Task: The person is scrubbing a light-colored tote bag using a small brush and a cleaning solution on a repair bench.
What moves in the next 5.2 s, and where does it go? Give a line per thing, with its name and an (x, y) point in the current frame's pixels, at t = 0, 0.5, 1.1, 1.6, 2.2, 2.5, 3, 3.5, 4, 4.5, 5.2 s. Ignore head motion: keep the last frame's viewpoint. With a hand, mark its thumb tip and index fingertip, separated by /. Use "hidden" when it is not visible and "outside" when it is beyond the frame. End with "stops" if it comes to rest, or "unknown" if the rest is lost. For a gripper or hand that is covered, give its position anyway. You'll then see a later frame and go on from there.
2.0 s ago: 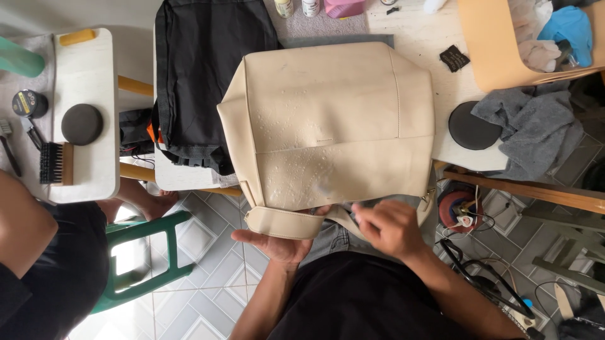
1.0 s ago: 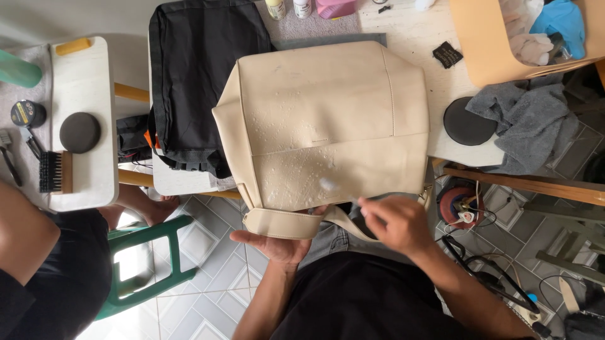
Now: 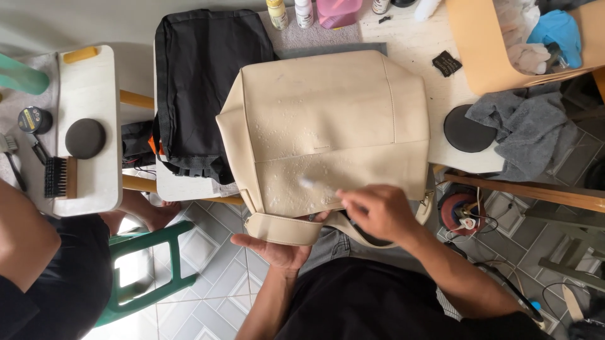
toothbrush with grey bristles: (331, 193) (349, 198) (361, 199) (353, 209) (364, 194) (361, 201) (357, 206) (403, 169) (382, 163) (382, 160) (379, 164)
left hand: (230, 241)/(276, 178) (225, 239)/(273, 174) (248, 218)/(282, 179) (260, 207)/(284, 177) (257, 214)/(292, 230) (275, 220)/(291, 187) (309, 210)/(311, 201) (318, 198)/(325, 202) (314, 200)/(320, 173) (304, 208)/(315, 186) (295, 203)/(308, 177)
right hand: (348, 203)/(341, 200) (365, 211)/(359, 210) (374, 212)/(369, 206) (369, 222)/(365, 215) (377, 207)/(371, 200) (376, 213)/(369, 207) (374, 215)/(365, 210) (415, 182)/(409, 173) (397, 171)/(389, 168) (396, 172)/(387, 170) (388, 180)/(383, 175)

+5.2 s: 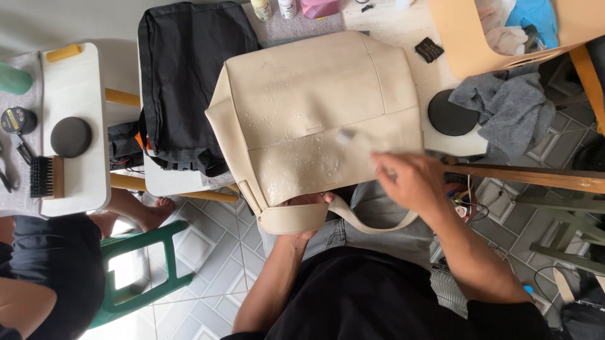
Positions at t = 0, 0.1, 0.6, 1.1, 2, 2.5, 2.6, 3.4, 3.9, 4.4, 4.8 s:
toothbrush with grey bristles: (368, 152) (365, 153) (345, 152) (375, 150) (358, 194) (368, 192) (381, 180) (385, 60) outside outside (370, 151)
left hand: (285, 193)/(297, 167) (286, 191)/(298, 165) (285, 184)/(294, 161) (286, 187)/(293, 163) (297, 189)/(298, 158) (284, 193)/(283, 167) (296, 190)/(295, 158) (297, 198)/(296, 166) (277, 181)/(275, 163) (276, 177)/(275, 161) (276, 173)/(275, 158)
right hand: (377, 167)/(371, 162) (373, 169)/(368, 164) (354, 168)/(348, 165) (383, 166)/(378, 161) (374, 203)/(373, 206) (381, 200)/(379, 201) (392, 193)/(388, 190) (397, 77)/(393, 72) outside outside/(374, 2) (378, 168)/(371, 157)

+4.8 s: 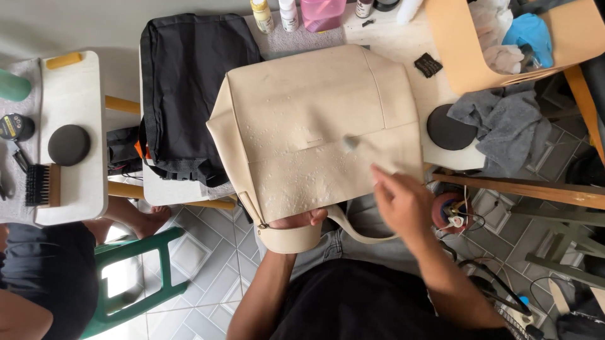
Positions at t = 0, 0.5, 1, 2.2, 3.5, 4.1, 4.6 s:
toothbrush with grey bristles: (370, 164) (364, 166) (336, 171) (372, 168) (389, 175) (383, 184) (378, 193)
left hand: (275, 185)/(274, 170) (284, 179)/(283, 166) (283, 183)/(283, 170) (292, 182)/(293, 171) (294, 186)/(297, 178) stops
right hand: (377, 181)/(371, 170) (369, 184)/(363, 175) (348, 188)/(342, 180) (378, 185)/(376, 180) (396, 191)/(393, 191) (392, 197)/(388, 192) (387, 208)/(384, 203)

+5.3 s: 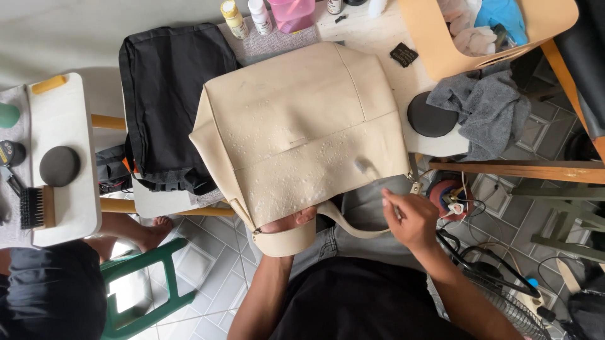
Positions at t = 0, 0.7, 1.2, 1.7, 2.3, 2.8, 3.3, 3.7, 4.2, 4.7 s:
toothbrush with grey bristles: (380, 186) (390, 171) (389, 169) (395, 161) (377, 157) (363, 185) (360, 185) (367, 178) (351, 186) (387, 145)
left hand: (283, 188)/(287, 182) (284, 191)/(289, 186) (313, 205)/(313, 200) (289, 195)/(297, 201) (331, 218)/(299, 186) (303, 214)/(294, 197) (312, 225)/(295, 197) (317, 214)/(303, 183) (310, 218)/(301, 177) (307, 220)/(298, 173)
right hand: (386, 200)/(383, 195) (400, 185)/(399, 181) (395, 182)/(393, 174) (409, 174)/(408, 165) (392, 172)/(390, 163) (378, 196)/(374, 189) (371, 199)/(368, 194) (376, 189)/(373, 185) (367, 198)/(363, 195) (392, 161)/(390, 163)

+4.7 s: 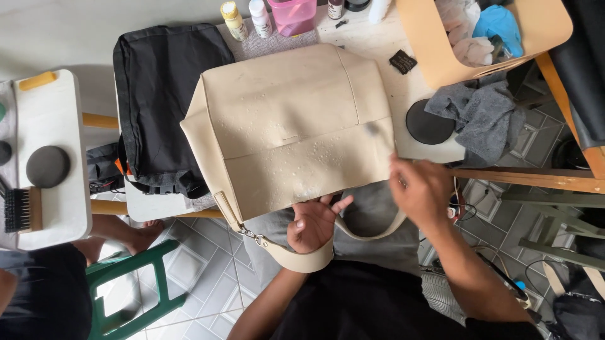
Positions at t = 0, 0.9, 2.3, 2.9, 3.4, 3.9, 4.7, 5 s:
toothbrush with grey bristles: (388, 151) (351, 168) hidden (302, 145) (311, 131) (331, 125) (345, 139) (363, 129)
left hand: (306, 225)/(298, 177) (307, 227)/(302, 184) (308, 232)/(305, 190) (302, 230)/(302, 181) (300, 229)/(299, 180) (298, 228)/(299, 181) (283, 236)/(315, 198) (287, 236)/(320, 200)
right hand: (393, 167)/(390, 168) (367, 173)/(365, 170) unknown

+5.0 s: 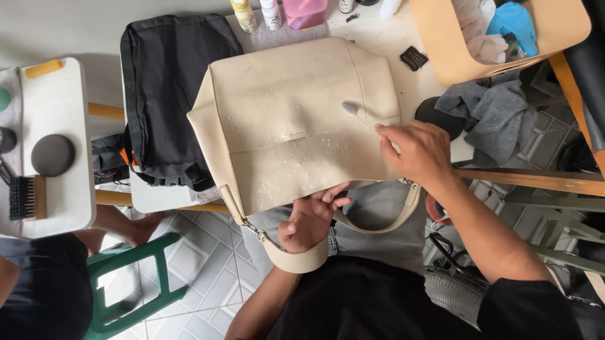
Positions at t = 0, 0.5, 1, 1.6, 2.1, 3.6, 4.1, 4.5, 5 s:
toothbrush with grey bristles: (372, 126) (369, 137) (365, 142) (388, 143) (390, 163) (361, 203) (377, 191) (394, 183) (395, 142)
left hand: (293, 232)/(327, 196) (286, 229)/(327, 198) (287, 228)/(327, 200) (296, 228)/(322, 199) (308, 225)/(307, 191) (306, 226)/(304, 182) (305, 224)/(306, 179) (305, 223)/(305, 178) (334, 186)/(329, 197)
right hand: (381, 142)/(377, 142) (388, 146)/(382, 143) (386, 147)/(379, 145) (397, 167)/(388, 164) (396, 188)/(391, 184) (378, 212)/(374, 206) (389, 203)/(386, 197) (406, 196)/(402, 194) (403, 160)/(400, 151)

